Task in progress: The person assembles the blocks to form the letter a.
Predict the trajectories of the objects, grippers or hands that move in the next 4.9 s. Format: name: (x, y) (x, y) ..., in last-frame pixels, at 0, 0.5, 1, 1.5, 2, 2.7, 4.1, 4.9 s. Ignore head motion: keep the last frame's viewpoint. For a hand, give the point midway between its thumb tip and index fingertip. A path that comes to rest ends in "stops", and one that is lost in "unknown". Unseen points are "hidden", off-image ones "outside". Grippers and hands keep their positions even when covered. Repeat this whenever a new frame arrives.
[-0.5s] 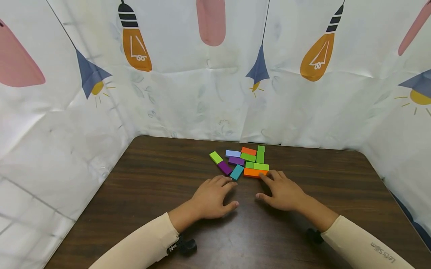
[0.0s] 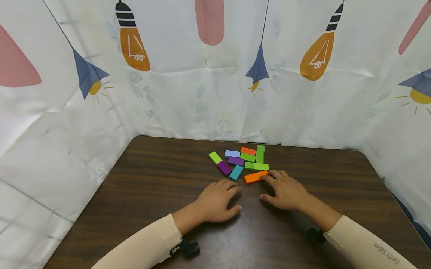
long orange block: (256, 177) (260, 183) stops
left hand: (236, 200) (241, 203) (243, 204) (249, 203) (253, 202) stops
right hand: (255, 189) (257, 190) (257, 190) (258, 190) (259, 189) (256, 176) (243, 168) (244, 167)

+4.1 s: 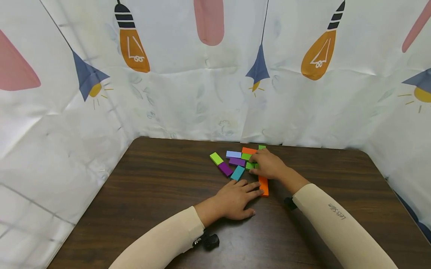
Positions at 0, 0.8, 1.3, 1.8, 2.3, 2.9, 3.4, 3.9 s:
small green square block: (250, 166) (251, 165) (260, 164) (275, 175) (278, 193) (272, 202) (267, 202) (266, 200)
right hand: (244, 169) (245, 167) (254, 167) (269, 179) (272, 196) (268, 209) (266, 207) (263, 206)

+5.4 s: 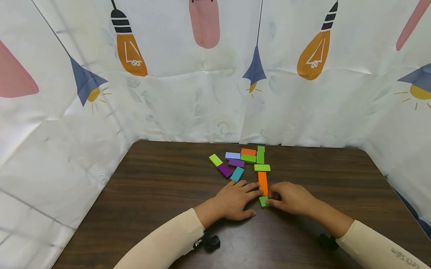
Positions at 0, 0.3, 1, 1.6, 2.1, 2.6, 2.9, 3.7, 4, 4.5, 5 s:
right hand: (264, 205) (265, 206) (263, 206) (260, 193) (258, 190) (258, 189) (258, 189) (257, 192) stops

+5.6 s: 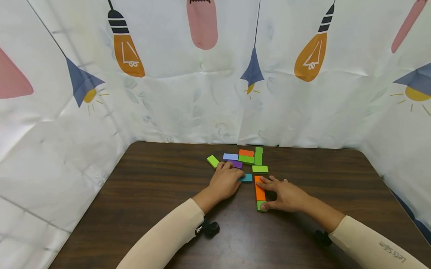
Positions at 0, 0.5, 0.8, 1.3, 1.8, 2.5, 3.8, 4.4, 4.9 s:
left hand: (237, 180) (240, 179) (241, 178) (240, 176) (240, 176) (238, 171) (222, 170) stops

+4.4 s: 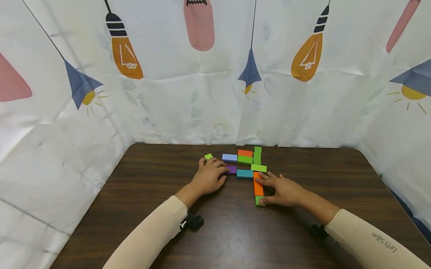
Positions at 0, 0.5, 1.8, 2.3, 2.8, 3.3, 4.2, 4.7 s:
dark magenta-purple block: hidden hidden (214, 178) (216, 183) (237, 205) (251, 219) (259, 220) (262, 217)
left hand: (221, 175) (221, 173) (211, 180) (212, 187) (233, 208) (247, 224) (253, 226) (253, 223)

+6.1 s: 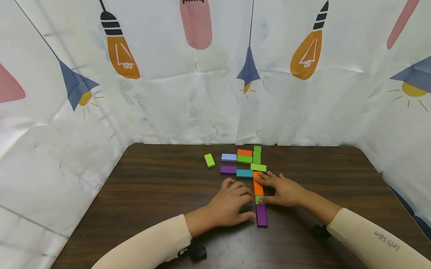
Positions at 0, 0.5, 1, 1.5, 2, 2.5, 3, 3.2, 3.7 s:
left hand: (249, 212) (225, 181) (207, 166) (204, 163) (203, 164) (202, 165) (199, 166) stops

